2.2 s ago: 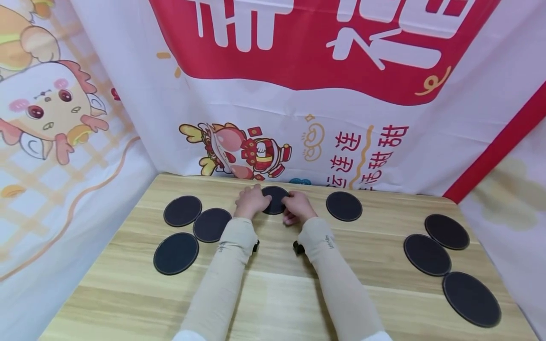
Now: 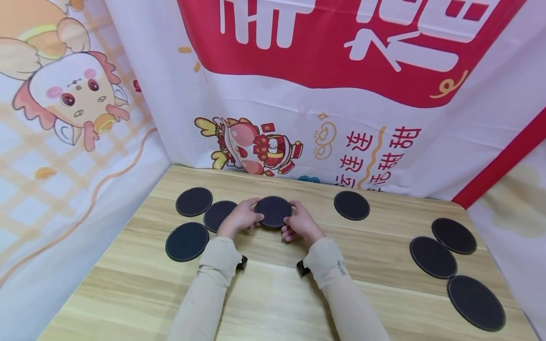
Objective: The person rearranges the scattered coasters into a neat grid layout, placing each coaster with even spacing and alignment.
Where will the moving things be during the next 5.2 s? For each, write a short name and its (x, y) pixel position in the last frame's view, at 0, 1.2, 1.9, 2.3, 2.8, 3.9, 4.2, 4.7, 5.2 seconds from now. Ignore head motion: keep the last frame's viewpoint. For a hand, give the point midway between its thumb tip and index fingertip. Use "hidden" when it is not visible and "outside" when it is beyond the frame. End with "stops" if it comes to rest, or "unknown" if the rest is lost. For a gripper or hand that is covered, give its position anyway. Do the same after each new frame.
round black coaster: (352, 206) (352, 206) (352, 206) (352, 206) (351, 206) (352, 209) (350, 208) (346, 205) (340, 204)
left hand: (258, 206) (257, 212) (257, 208) (284, 199) (323, 199) (336, 205) (333, 204) (330, 201) (324, 198)
right hand: (282, 210) (286, 218) (291, 217) (307, 207) (359, 202) (362, 213) (360, 212) (354, 208) (349, 206)

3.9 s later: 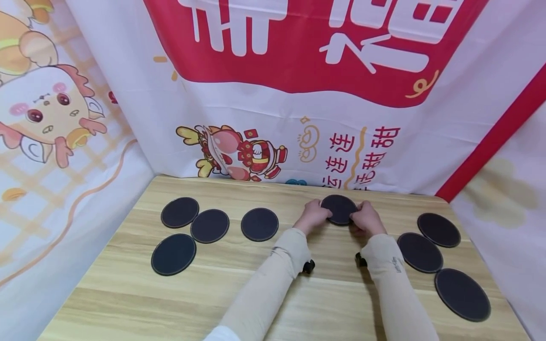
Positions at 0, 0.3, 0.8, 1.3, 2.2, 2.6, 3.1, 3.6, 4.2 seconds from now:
round black coaster: (339, 209) (336, 208) (333, 206) (327, 206) (317, 214) (311, 218) (304, 220) (297, 222) (296, 224)
left hand: (323, 207) (320, 206) (316, 203) (311, 201) (302, 207) (294, 212) (288, 214) (281, 215) (282, 222)
right hand: (349, 213) (346, 213) (341, 208) (335, 207) (327, 212) (321, 215) (314, 216) (307, 218) (306, 220)

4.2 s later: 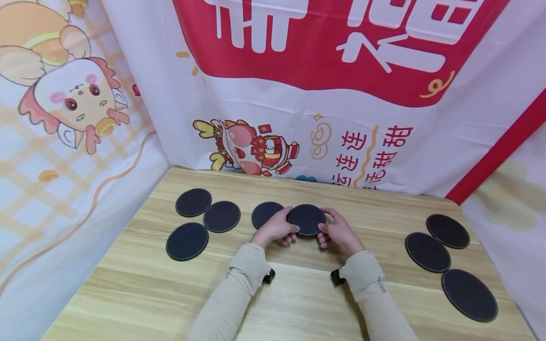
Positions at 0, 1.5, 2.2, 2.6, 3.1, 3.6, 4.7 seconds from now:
round black coaster: (222, 216) (222, 216) (222, 216) (222, 216) (222, 216) (222, 220) (246, 200)
left hand: (292, 216) (292, 220) (291, 216) (262, 209) (213, 209) (212, 215) (225, 201)
right hand: (315, 216) (316, 218) (315, 214) (302, 214) (270, 228) (234, 235) (258, 202)

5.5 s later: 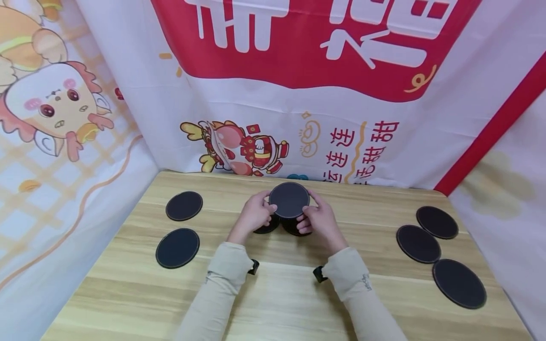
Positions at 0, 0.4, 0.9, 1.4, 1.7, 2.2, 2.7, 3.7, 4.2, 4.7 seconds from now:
round black coaster: (289, 200) (314, 202) (331, 207) (335, 213) (338, 215) (339, 218) (338, 221) stops
left hand: (271, 198) (295, 199) (313, 205) (317, 212) (320, 214) (321, 220) (319, 221) (321, 222) (336, 221) (356, 229)
right hand: (302, 198) (325, 200) (343, 205) (346, 212) (349, 214) (350, 216) (350, 220) (348, 222) (374, 221) (425, 241)

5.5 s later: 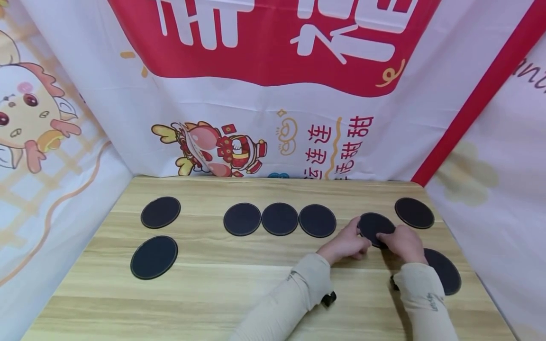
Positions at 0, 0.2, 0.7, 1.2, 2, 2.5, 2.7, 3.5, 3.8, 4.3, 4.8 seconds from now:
round black coaster: (377, 230) (373, 229) (366, 221) (358, 213) (356, 218) stops
left hand: (361, 230) (358, 233) (349, 229) (339, 215) (339, 222) (339, 222) (339, 222) (326, 219) (307, 214) (266, 213) (226, 216)
right hand: (380, 240) (381, 237) (377, 222) (370, 215) (367, 219) (365, 222) (365, 222) (354, 219) (342, 225) (334, 225) (321, 221)

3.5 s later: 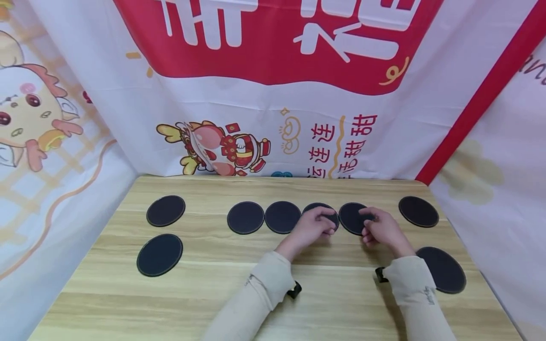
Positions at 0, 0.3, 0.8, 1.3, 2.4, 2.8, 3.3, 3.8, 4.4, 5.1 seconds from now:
round black coaster: (160, 255) (160, 255) (160, 255) (160, 255) (162, 256) (167, 257) (177, 258) (202, 255) (235, 260) (236, 262)
left hand: (329, 217) (310, 212) (269, 211) (230, 214) (163, 244) (156, 248) (163, 248) (183, 254) (216, 255) (219, 257)
right hand: (358, 218) (346, 224) (338, 223) (324, 220) (219, 252) (198, 262) (192, 264) (216, 252) (247, 254) (251, 253)

